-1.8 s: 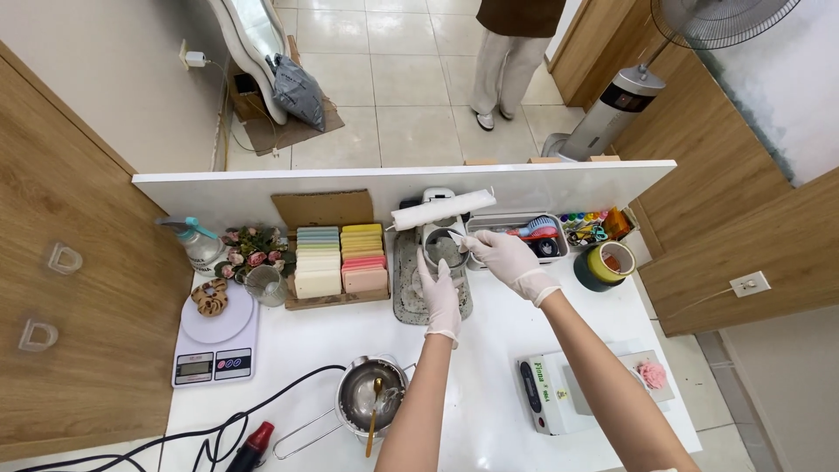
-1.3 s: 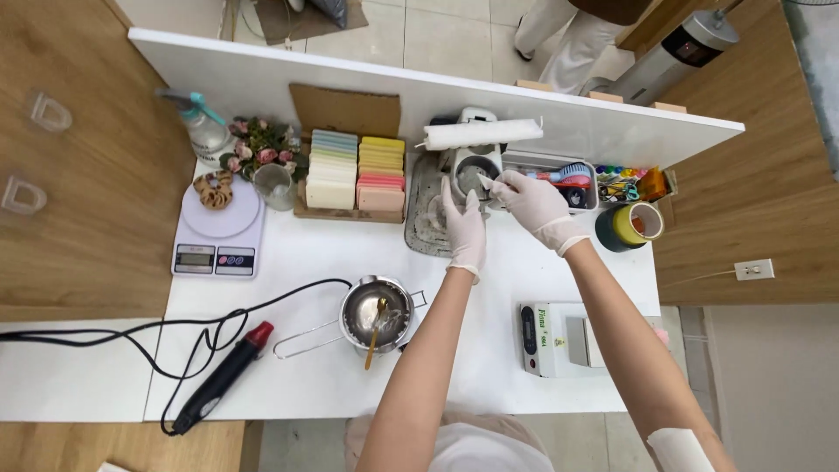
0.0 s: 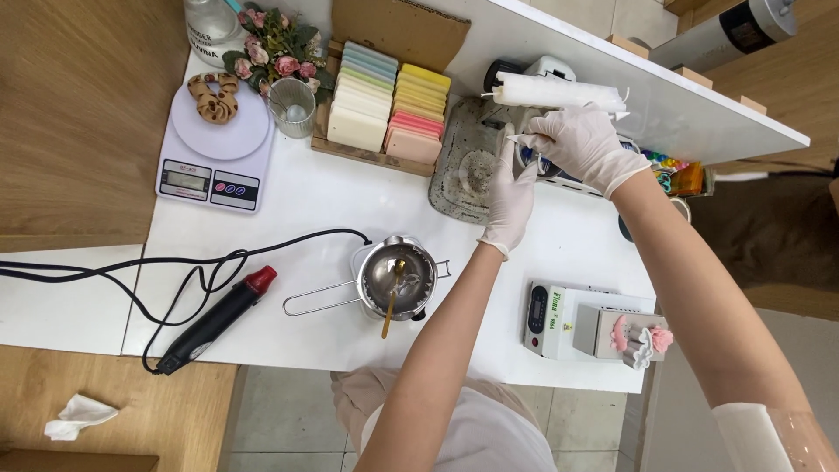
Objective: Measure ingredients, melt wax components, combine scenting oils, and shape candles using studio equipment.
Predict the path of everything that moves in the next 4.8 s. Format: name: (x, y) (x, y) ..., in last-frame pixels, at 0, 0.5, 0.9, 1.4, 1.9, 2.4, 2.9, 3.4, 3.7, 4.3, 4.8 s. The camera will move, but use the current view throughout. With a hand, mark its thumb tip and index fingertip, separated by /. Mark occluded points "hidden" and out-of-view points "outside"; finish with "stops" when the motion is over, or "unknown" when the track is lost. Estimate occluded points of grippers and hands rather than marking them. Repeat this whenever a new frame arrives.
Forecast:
yellow-handled metal scraping spatula: (548, 138) (548, 141) (544, 145) (541, 134) (546, 122) (560, 150) (504, 182) stops
left hand: (537, 163)/(511, 124) (532, 162)/(507, 123) (528, 163)/(500, 124) (527, 158)/(499, 127) (534, 164)/(509, 131) (540, 163)/(522, 138) (479, 134)/(500, 149) (472, 138)/(491, 145) (488, 144)/(495, 142) (491, 151)/(499, 149) (496, 149)/(502, 160)
right hand: (527, 140)/(540, 136) (521, 147)/(531, 142) (518, 147)/(524, 143) (520, 133)/(530, 131) (521, 129)/(539, 128) (550, 146)/(564, 153) (493, 174)/(489, 190) (493, 177)/(501, 178) (501, 177)/(504, 178) stops

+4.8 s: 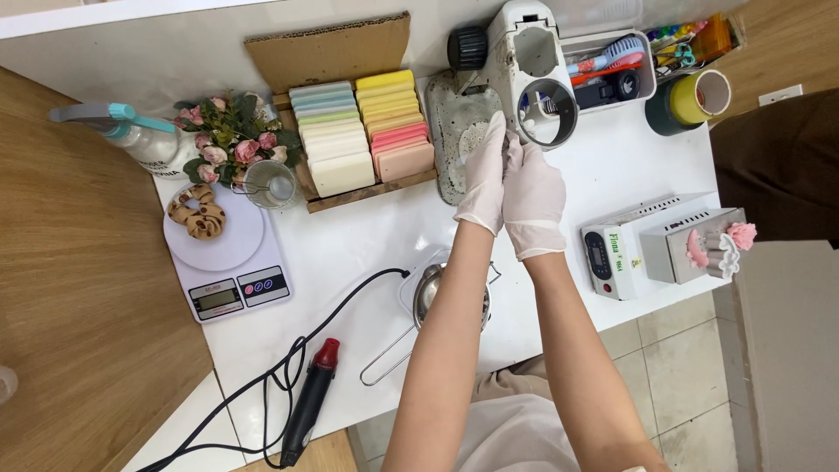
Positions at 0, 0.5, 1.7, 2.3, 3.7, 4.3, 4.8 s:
yellow-handled metal scraping spatula: (518, 152) (516, 158) (516, 158) (532, 143) (489, 360) (459, 354) (470, 352)
left hand: (499, 116)/(508, 127) (493, 113)/(503, 129) (487, 118)/(504, 127) (490, 113)/(507, 121) (400, 327)/(431, 303) (368, 351)/(400, 317) (410, 371)/(407, 323)
right hand: (516, 145)/(517, 155) (514, 154)/(515, 170) (515, 152)/(509, 171) (529, 139)/(513, 150) (481, 363)/(478, 345) (462, 361)/(455, 349) (476, 360)/(460, 347)

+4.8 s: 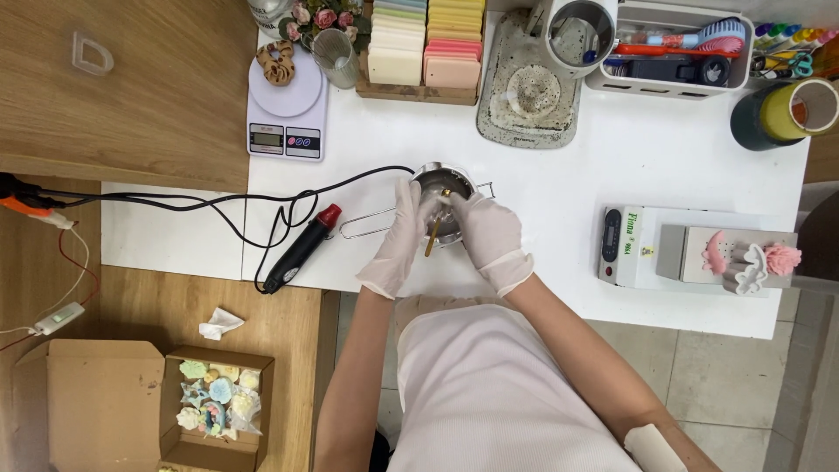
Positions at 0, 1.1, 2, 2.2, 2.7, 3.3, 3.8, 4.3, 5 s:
yellow-handled metal scraping spatula: (459, 205) (486, 205) (490, 167) (493, 166) (510, 156) (485, 138) (534, 127) (507, 161) (585, 114)
steel melting pot with wire handle: (442, 203) (444, 192) (445, 175) (446, 175) (450, 173) (456, 173) (460, 181) (463, 190) (462, 205)
left hand: (398, 184)/(418, 181) (392, 203)/(377, 225) (393, 167)/(362, 183) (393, 166)/(363, 178) (397, 161)/(364, 172) (398, 163)/(366, 167) (406, 174)/(372, 178) (409, 190)/(378, 201) (400, 197)/(382, 194)
right hand: (461, 211)/(452, 199) (478, 206)/(486, 201) (486, 170)/(492, 165) (493, 169)/(495, 166) (498, 163)/(498, 153) (472, 144)/(484, 140) (516, 133)/(528, 126) (500, 166)/(499, 156) (574, 121)/(566, 87)

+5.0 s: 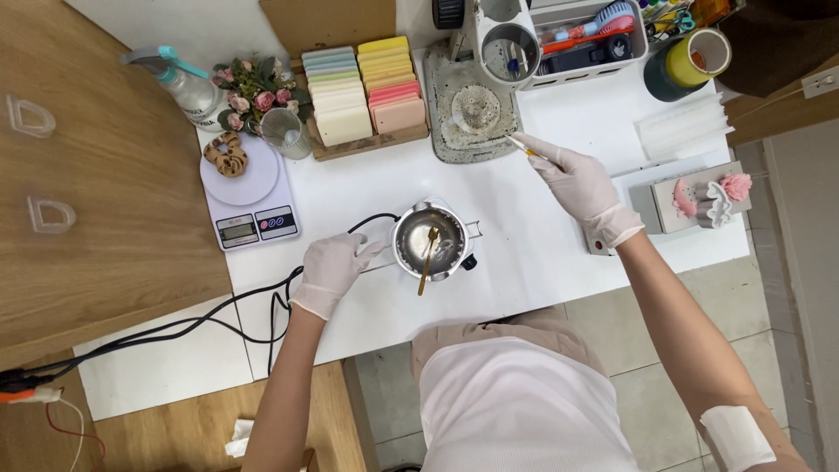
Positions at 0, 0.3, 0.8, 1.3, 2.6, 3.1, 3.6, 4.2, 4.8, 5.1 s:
yellow-handled metal scraping spatula: (535, 156) (526, 98) (490, 38) (471, 41) (469, 30) (486, 17) (487, 50) (472, 27) (492, 44) (497, 58)
steel melting pot with wire handle: (430, 243) (372, 192) stops
left hand: (381, 248)/(361, 248) (395, 152)/(403, 157) (420, 76)/(454, 86) (416, 67)/(446, 70) (445, 56)/(458, 50) (440, 55)/(466, 61) (438, 66)/(453, 68) (443, 52)/(464, 59) (478, 54)/(487, 51) (469, 54)/(479, 49)
right hand: (528, 163)/(515, 136) (525, 102)/(516, 87) (476, 36)/(485, 39) (464, 40)/(479, 36) (455, 55)/(455, 42) (477, 30)/(485, 22) (464, 63)/(475, 47) (462, 31)/(468, 20) (483, 51)/(495, 35) (485, 69)/(502, 56)

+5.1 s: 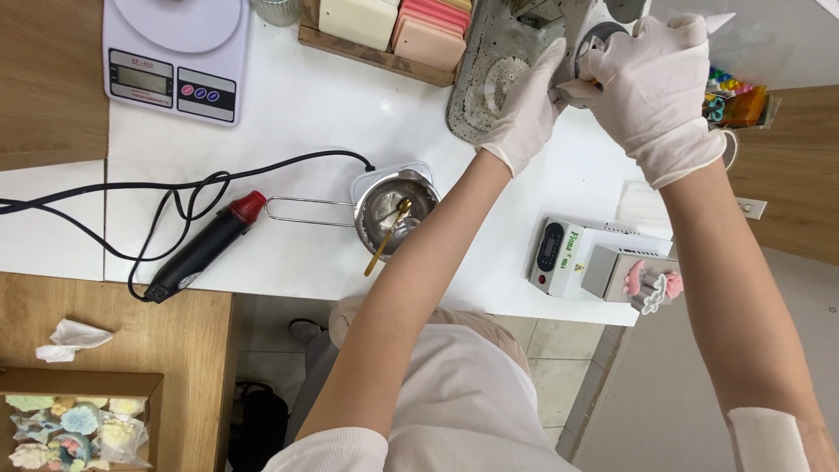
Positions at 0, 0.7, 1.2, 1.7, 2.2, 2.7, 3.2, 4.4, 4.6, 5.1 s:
yellow-handled metal scraping spatula: (603, 81) (590, 48) (623, 69) (616, 51) (625, 44) (635, 54) (594, 174) (498, 282) (517, 273) (484, 230)
steel melting pot with wire handle: (397, 216) (397, 216) (397, 216) (397, 216) (397, 216) (397, 216) (397, 216) (397, 216) (397, 216) (417, 237)
left hand: (557, 47)/(566, 39) (545, 41)/(574, 47) (561, 33)/(591, 42) (569, 35)/(598, 41) (571, 35)/(600, 33) (570, 36)/(594, 35) (524, 93)/(567, 111) (432, 265)/(438, 250) (387, 266)/(373, 234) (367, 233)/(314, 252)
right hand: (582, 90)/(611, 81) (590, 66)/(607, 46) (601, 89)/(615, 79) (602, 71)/(626, 66) (626, 64)/(646, 77) (625, 64)/(632, 48) (592, 169)/(589, 164) (495, 289)/(488, 269) (504, 276)/(503, 261) (472, 234)/(467, 227)

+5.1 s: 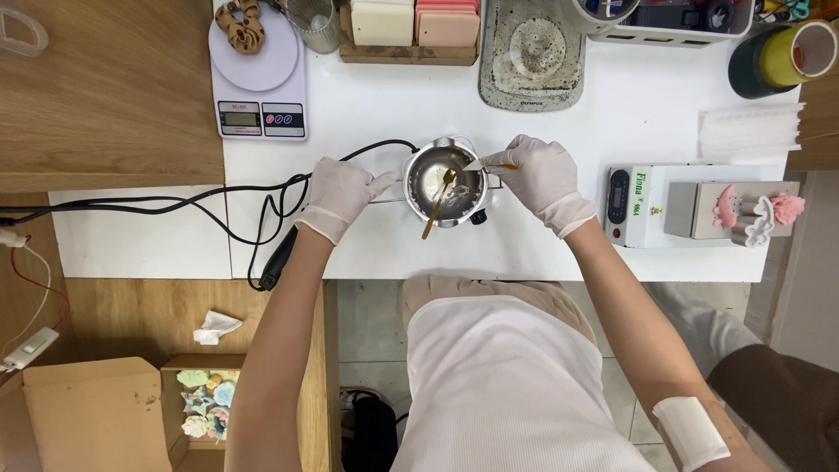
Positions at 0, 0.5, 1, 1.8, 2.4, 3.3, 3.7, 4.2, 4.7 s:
yellow-handled metal scraping spatula: (503, 165) (540, 160) (727, 179) (732, 34) outside outside outside outside outside
steel melting pot with wire handle: (444, 184) (450, 182) (470, 203) stops
left hand: (397, 181)/(355, 202) (399, 183)/(360, 198) (431, 193)/(419, 178) (585, 36)/(582, 40) (580, 6)/(582, 25) outside outside outside outside
right hand: (492, 170)/(487, 164) (522, 162)/(522, 155) (722, 180)/(724, 170) (711, 32)/(714, 17) outside outside outside outside outside

